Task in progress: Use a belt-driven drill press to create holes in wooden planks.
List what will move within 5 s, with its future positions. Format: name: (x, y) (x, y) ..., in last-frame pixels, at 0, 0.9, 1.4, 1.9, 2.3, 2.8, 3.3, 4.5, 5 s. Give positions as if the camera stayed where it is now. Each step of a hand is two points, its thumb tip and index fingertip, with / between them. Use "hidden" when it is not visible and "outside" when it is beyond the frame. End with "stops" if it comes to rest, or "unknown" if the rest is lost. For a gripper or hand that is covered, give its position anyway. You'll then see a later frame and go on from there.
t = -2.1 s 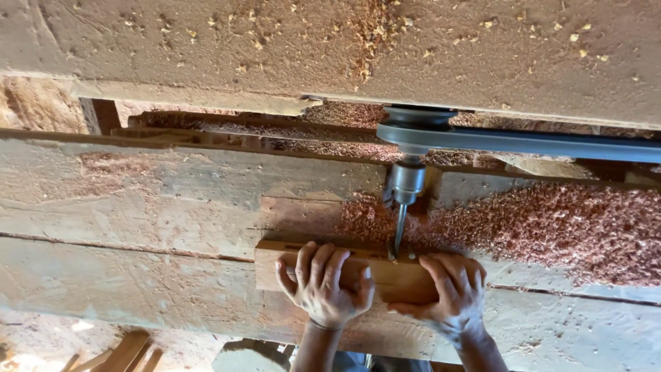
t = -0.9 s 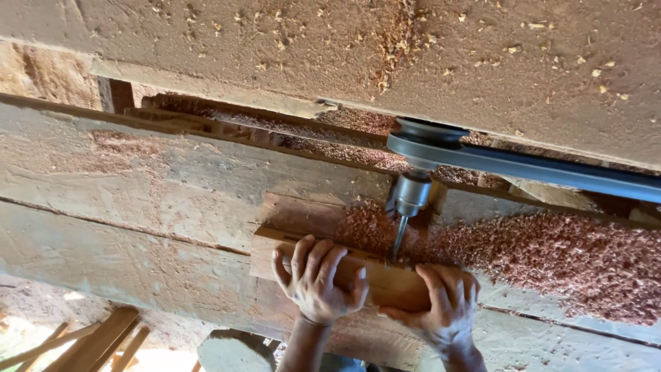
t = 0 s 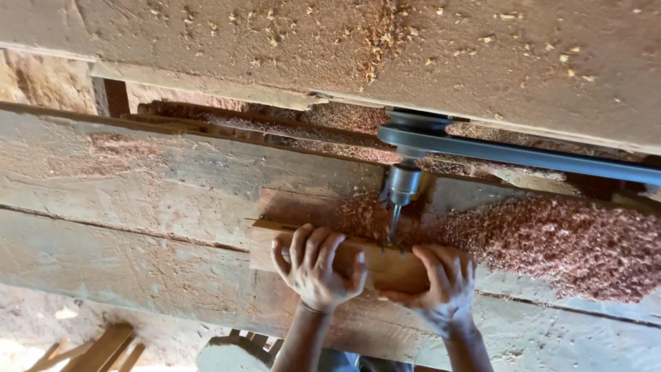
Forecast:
reddish-brown wooden plank: (358, 262) (359, 276) (361, 275) (361, 262) (360, 277) stops
left hand: (356, 251)/(338, 232) (359, 265)/(341, 246) (358, 263)/(342, 243) (357, 255)/(341, 237) (356, 266)/(339, 248) (357, 265)/(340, 247) stops
right hand: (380, 292)/(419, 249) (380, 308)/(420, 266) (381, 305)/(420, 265) (382, 296)/(423, 249) (382, 308)/(419, 262) (387, 309)/(422, 261) (386, 304)/(425, 260) stops

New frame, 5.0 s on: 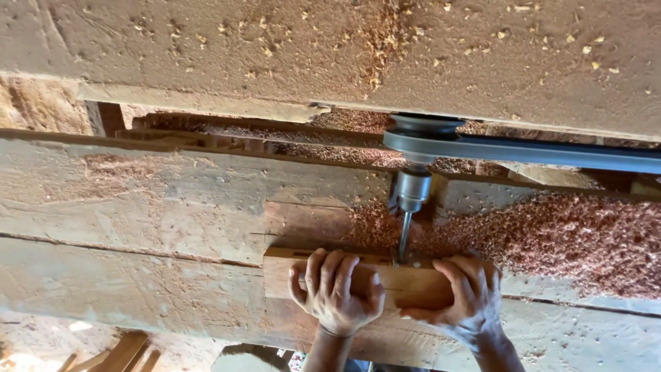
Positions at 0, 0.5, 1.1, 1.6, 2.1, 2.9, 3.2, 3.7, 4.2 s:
reddish-brown wooden plank: (376, 282) (376, 281) (376, 279) (377, 278) (377, 277) (379, 273) (381, 273) (392, 278) (373, 281)
left hand: (372, 272)/(354, 252) (372, 270)/(352, 249) (372, 268)/(354, 247) (373, 267)/(355, 247) (373, 266)/(355, 246) (374, 262)/(356, 243) (374, 263)/(355, 244) (388, 269)/(372, 248) (378, 276)/(358, 253)
right hand: (403, 312)/(441, 265) (403, 309)/(442, 264) (404, 307)/(442, 261) (405, 306)/(443, 261) (406, 306)/(444, 260) (406, 303)/(445, 256) (406, 300)/(445, 253) (415, 310)/(459, 266) (404, 309)/(452, 269)

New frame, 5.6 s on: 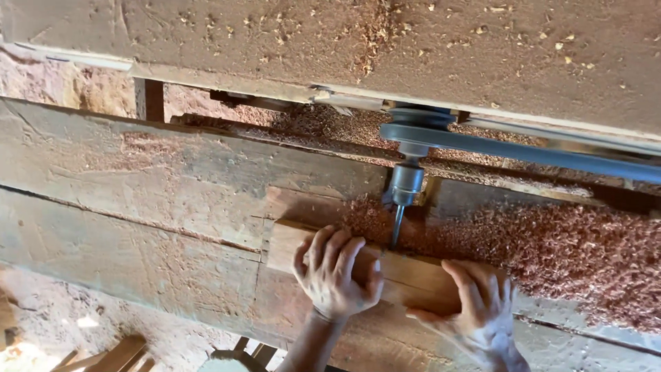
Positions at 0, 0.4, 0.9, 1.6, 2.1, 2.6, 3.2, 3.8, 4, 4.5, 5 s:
reddish-brown wooden plank: (384, 276) (385, 275) (368, 271) (359, 303) (337, 282) (339, 276) (342, 274) (339, 270) (338, 271) stops
left hand: (371, 256)/(357, 234) (374, 258)/(359, 236) (357, 258)/(343, 235) (363, 327)/(333, 264) (318, 305)/(312, 247) (319, 303)/(315, 238) (320, 299)/(314, 243) (317, 297)/(317, 238) (317, 296)/(317, 238) (316, 301)/(317, 242) (313, 297)/(315, 241)
right hand: (407, 309)/(449, 263) (412, 311)/(453, 265) (391, 304)/(433, 258) (425, 310)/(451, 293) (412, 285)/(435, 278) (416, 271)/(437, 265) (409, 270)/(429, 264) (417, 270)/(437, 265) (421, 270)/(437, 266) stops

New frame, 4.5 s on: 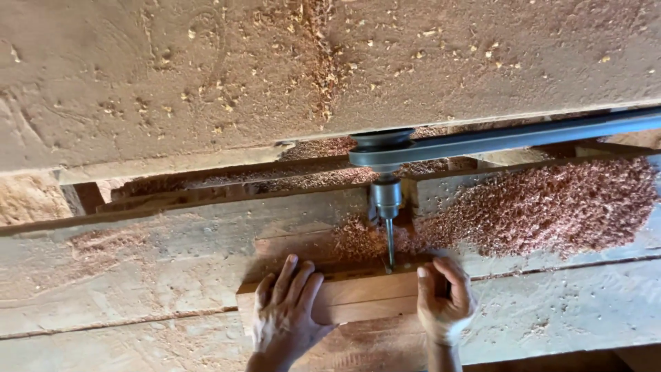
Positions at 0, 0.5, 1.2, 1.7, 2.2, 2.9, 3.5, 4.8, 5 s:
left hand: (336, 329)/(317, 275) (331, 326)/(315, 276) (330, 319)/(316, 269) (338, 314)/(315, 264) (334, 322)/(315, 278) (327, 325)/(311, 275) (325, 325)/(308, 277) (323, 320)/(309, 272) (323, 319)/(309, 271)
right hand: (425, 269)/(435, 264) (425, 269)/(433, 264) (428, 262)/(434, 256) (420, 260)/(428, 253) (419, 284)/(430, 275) (417, 274)/(425, 268) (419, 273)/(426, 269) (426, 267)/(432, 263) (428, 266)/(432, 260)

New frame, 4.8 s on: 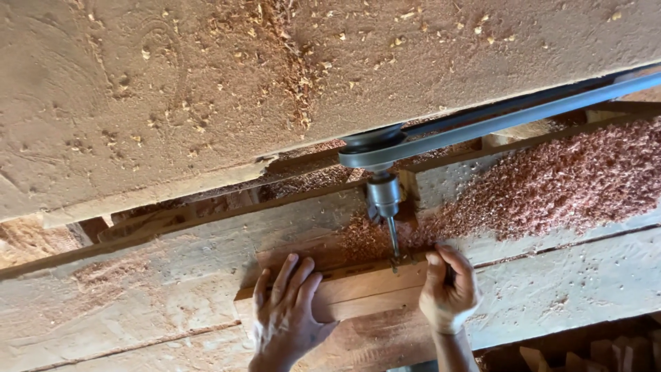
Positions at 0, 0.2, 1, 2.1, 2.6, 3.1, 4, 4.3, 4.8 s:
left hand: (337, 319)/(316, 274) (337, 317)/(315, 272) (346, 314)/(314, 269) (346, 319)/(321, 272) (344, 317)/(317, 273) (340, 313)/(313, 270) (327, 323)/(295, 284) stops
right hand: (436, 255)/(441, 250) (437, 254)/(441, 248) (425, 254)/(433, 242) (430, 252)/(440, 242) (429, 255)/(434, 248) (426, 248)/(434, 237) (423, 269)/(429, 260) stops

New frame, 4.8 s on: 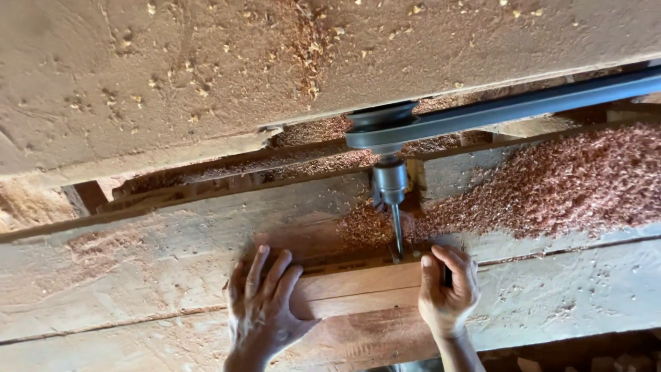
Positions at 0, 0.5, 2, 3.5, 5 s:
left hand: (322, 317)/(297, 269) (320, 317)/(297, 269) (318, 303)/(292, 261) (323, 317)/(301, 266) (326, 314)/(300, 260)
right hand: (427, 257)/(434, 250) (430, 255)/(435, 249) (436, 244)/(441, 235) (432, 252)/(436, 251) (436, 245)/(438, 245)

